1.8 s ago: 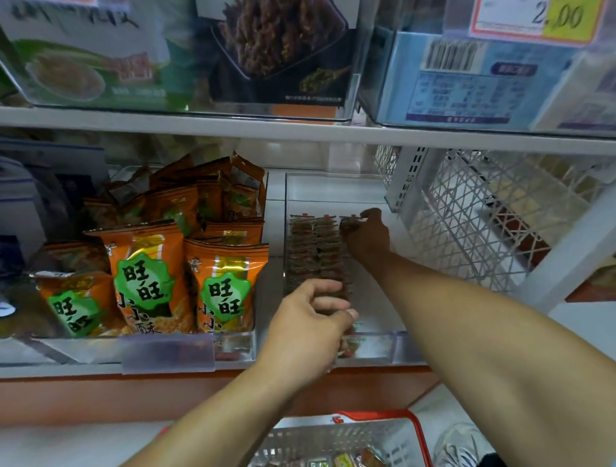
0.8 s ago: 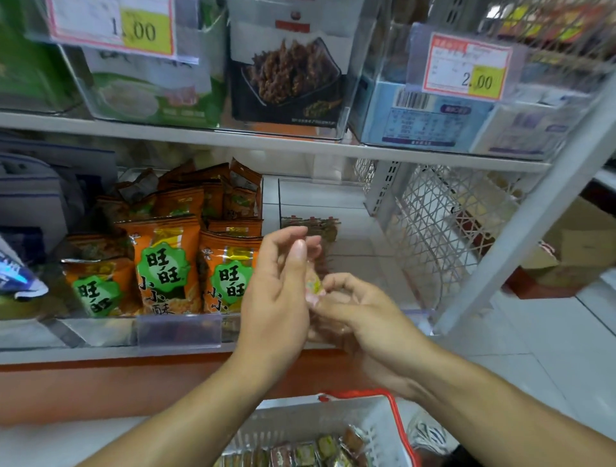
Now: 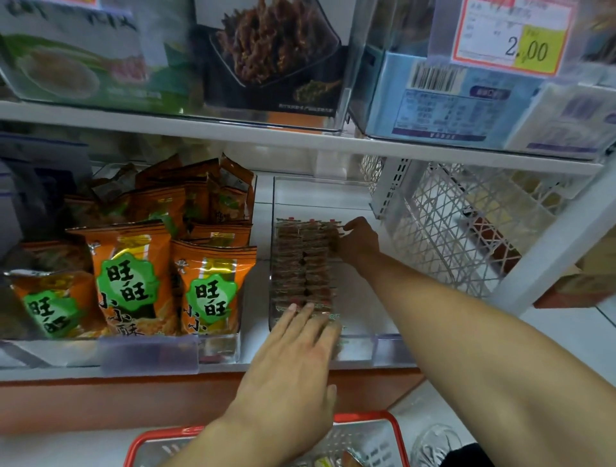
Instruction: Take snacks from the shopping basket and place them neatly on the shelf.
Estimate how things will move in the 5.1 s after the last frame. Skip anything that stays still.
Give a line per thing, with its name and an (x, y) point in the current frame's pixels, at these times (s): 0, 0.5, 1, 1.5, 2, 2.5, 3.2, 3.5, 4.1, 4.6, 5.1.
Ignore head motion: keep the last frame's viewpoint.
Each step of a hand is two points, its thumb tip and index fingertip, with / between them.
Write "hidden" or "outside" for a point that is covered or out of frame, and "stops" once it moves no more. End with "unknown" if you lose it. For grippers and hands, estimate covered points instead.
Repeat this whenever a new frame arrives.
handful of wrapped snacks: hidden hidden outside outside outside outside (270, 385) (271, 371) (301, 352) (317, 341) (300, 339)
small wrapped orange snack: hidden hidden hidden hidden hidden outside (319, 372) (323, 336) (341, 246) (340, 251) (334, 252)
left hand: (347, 375)/(347, 305) (340, 381)/(339, 352) outside outside outside outside (288, 345)/(315, 340) (280, 326)/(304, 336) unknown
right hand: (334, 241)/(345, 230) (354, 199)/(357, 185) outside outside/(265, 464) outside outside (318, 407)/(315, 337) (323, 344)/(304, 321) (331, 257)/(337, 240) (339, 254)/(353, 235) (298, 305)/(305, 282)

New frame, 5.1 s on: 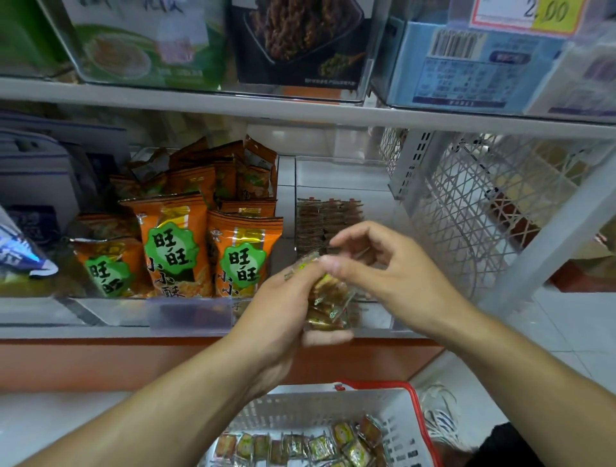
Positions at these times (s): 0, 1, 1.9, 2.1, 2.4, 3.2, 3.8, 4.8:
handful of wrapped snacks: (325, 297) (322, 281) (343, 312) (344, 311) (343, 294) (335, 269) (391, 242) (368, 249)
small wrapped snack with yellow label: hidden (353, 251) (366, 239) (364, 240) (362, 240) hidden hidden hidden
left hand: (333, 253)/(345, 257) (331, 274)/(328, 252) (346, 303)/(340, 270) (338, 305)/(343, 271) (337, 296)/(345, 257) (315, 292)/(325, 238) (350, 325)/(371, 269) (352, 344)/(377, 302)
right hand: (324, 261)/(329, 246) (352, 263)/(334, 259) (370, 244)/(372, 224) (362, 244)/(371, 224) (367, 224)/(370, 203) (357, 271)/(358, 263) (374, 252)/(384, 243) (365, 258)/(377, 238)

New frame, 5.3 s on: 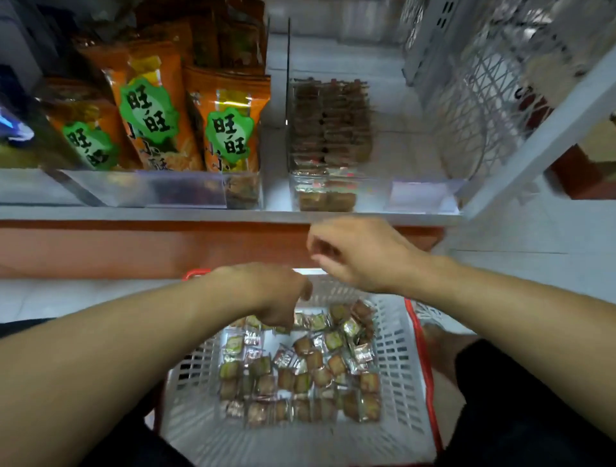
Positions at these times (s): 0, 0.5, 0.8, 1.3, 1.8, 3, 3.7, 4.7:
handful of wrapped snacks: (313, 320) (313, 320) (310, 319) (309, 334) (304, 357) (300, 141) (274, 139) (309, 167)
small wrapped orange snack with yellow label: hidden hidden hidden hidden hidden (364, 104) (325, 143) (380, 143)
left hand: (293, 316)/(310, 289) (293, 336)/(295, 308) (298, 335)/(303, 308) (301, 349)/(297, 332) (303, 346)/(291, 339) (315, 149)/(328, 134) (314, 135)/(324, 137) (346, 176)/(330, 154)
right hand: (317, 256)/(314, 249) (342, 342)/(330, 310) (326, 336)/(320, 310) (318, 347)/(312, 324) (321, 357)/(315, 344) (362, 107)/(349, 107) (353, 165)/(309, 105) (375, 156)/(375, 132)

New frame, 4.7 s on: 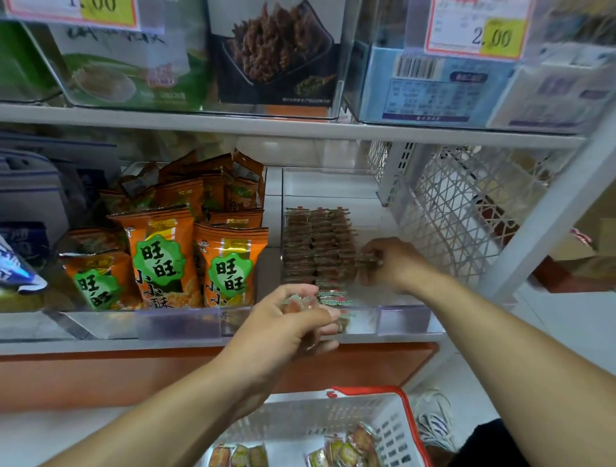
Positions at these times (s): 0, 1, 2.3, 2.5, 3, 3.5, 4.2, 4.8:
handful of wrapped snacks: (303, 316) (305, 293) (317, 276) (319, 275) (373, 268) (363, 283) (359, 281) (356, 280)
left hand: (337, 316)/(321, 290) (276, 262)/(323, 267) (301, 278)/(297, 258) (308, 285)/(303, 268) (341, 324)/(341, 278) (347, 367)/(343, 285) (303, 451)/(311, 406) outside
right hand: (361, 279)/(359, 256) (278, 323)/(300, 267) (336, 254)/(321, 249) (317, 291)/(315, 252) (376, 276)/(367, 254) (358, 298)/(366, 266) (323, 309)/(352, 319) outside

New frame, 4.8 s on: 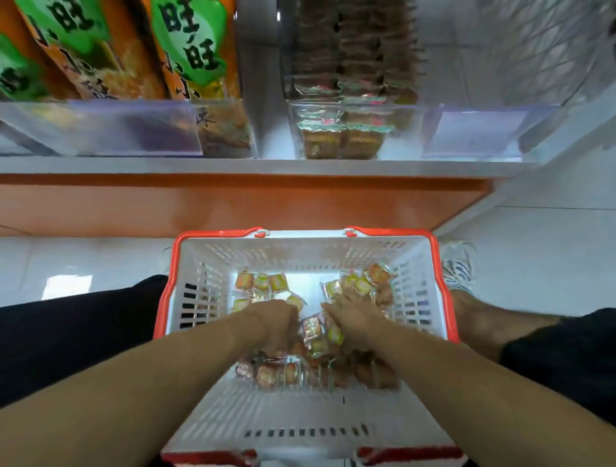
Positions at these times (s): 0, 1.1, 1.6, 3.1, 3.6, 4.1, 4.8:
handful of wrapped snacks: (300, 323) (310, 305) (307, 146) (264, 102) (241, 78) (234, 76) (262, 57)
small wrapped orange snack with yellow label: hidden (332, 302) (381, 145) (373, 25) (320, 27) (352, 92) (379, 44)
left hand: (287, 339)/(287, 328) (319, 302)/(305, 313) (312, 154)/(362, 129) (306, 103)/(302, 92) (295, 71)/(294, 66) (292, 37)/(297, 51) (322, 56)/(294, 47)
right hand: (348, 341)/(325, 300) (340, 303)/(335, 288) (356, 179)/(362, 130) (370, 61)/(353, 11) (365, 32)/(332, 14) (363, 117)/(330, 18) (387, 92)/(378, 37)

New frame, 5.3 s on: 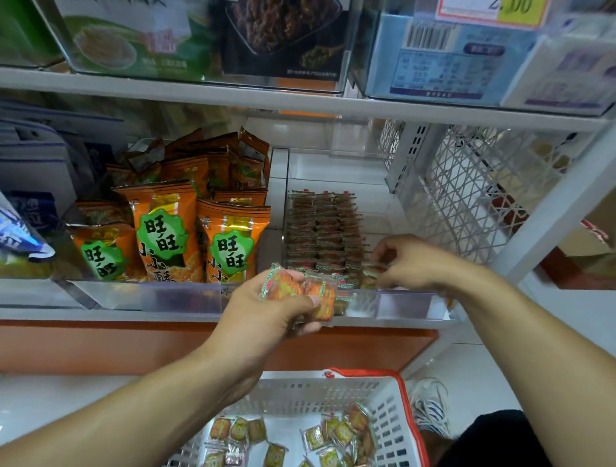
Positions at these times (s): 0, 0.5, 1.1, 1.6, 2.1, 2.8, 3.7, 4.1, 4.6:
handful of wrapped snacks: (303, 293) (302, 292) (309, 325) (288, 314) (291, 268) (281, 277) (283, 284) stops
small wrapped snack with yellow label: hidden hidden hidden (317, 267) (337, 252) (348, 271) (371, 278) (376, 274) (386, 276)
left hand: (317, 300)/(308, 283) (320, 298)/(308, 282) (313, 254)/(351, 309) (305, 262)/(326, 270) (316, 278)/(317, 257) (313, 273)/(312, 260) (321, 285)/(315, 273) (325, 290)/(319, 278) (315, 279)/(311, 273)
right hand: (377, 287)/(373, 267) (373, 273)/(376, 257) (311, 339)/(287, 292) (338, 293)/(313, 274) (339, 262)/(338, 229) (347, 288)/(335, 249) (369, 287)/(367, 278) (363, 290)/(373, 284) (387, 292)/(383, 284)

